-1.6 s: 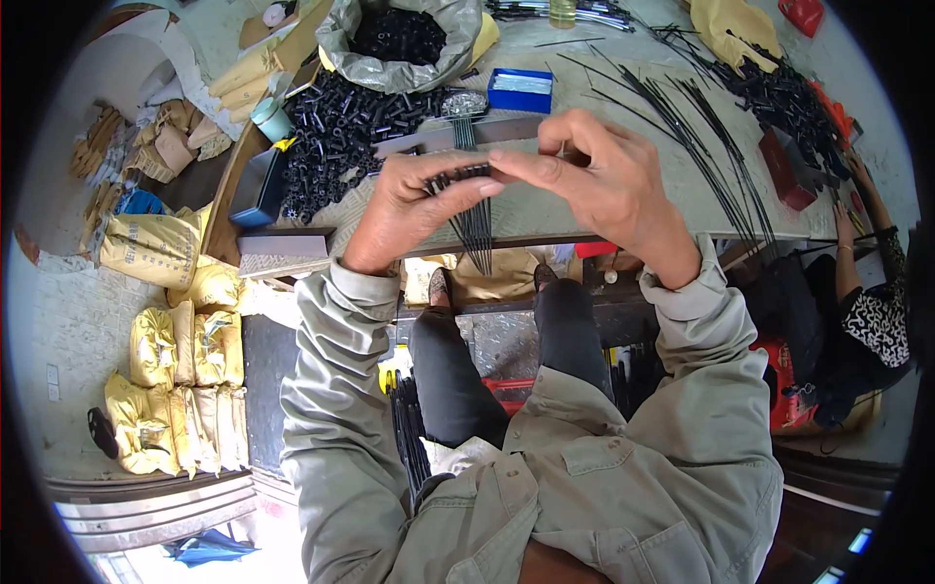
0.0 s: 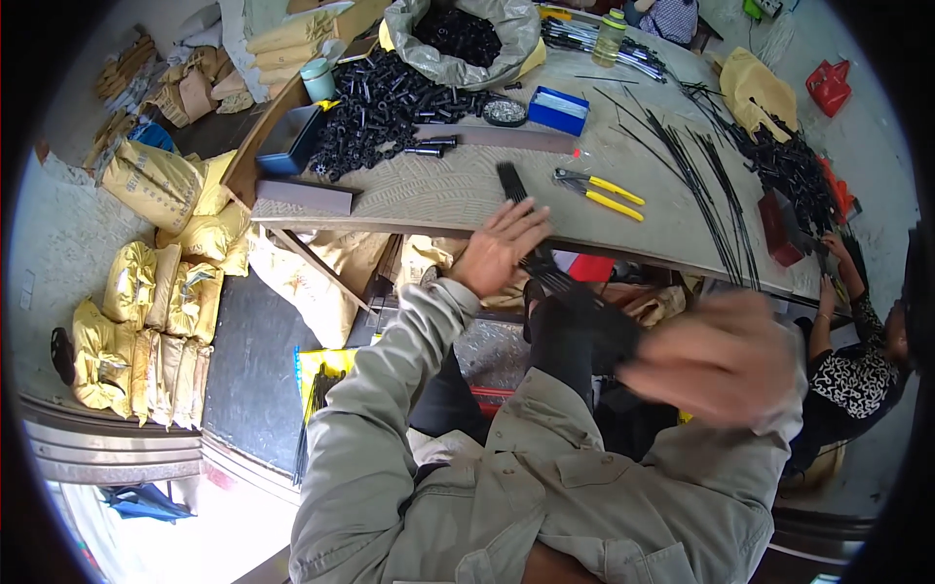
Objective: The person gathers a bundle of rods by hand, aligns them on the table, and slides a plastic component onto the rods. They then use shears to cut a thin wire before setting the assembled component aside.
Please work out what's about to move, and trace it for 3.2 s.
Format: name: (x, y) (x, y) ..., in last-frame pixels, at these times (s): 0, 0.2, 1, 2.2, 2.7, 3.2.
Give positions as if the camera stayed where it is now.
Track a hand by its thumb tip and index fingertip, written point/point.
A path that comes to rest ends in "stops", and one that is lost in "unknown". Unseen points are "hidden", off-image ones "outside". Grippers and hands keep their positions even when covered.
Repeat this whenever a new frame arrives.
bundle of thin black rods: (562, 285) (663, 387) (476, 306) (478, 341) stops
thin metal wire: hidden hidden hidden (455, 279) (466, 273) (480, 281)
left hand: (534, 274)/(547, 229) (558, 320)/(537, 291) (478, 355)/(481, 331) (481, 294)/(496, 287) (478, 296)/(488, 292) (479, 297)/(488, 295)

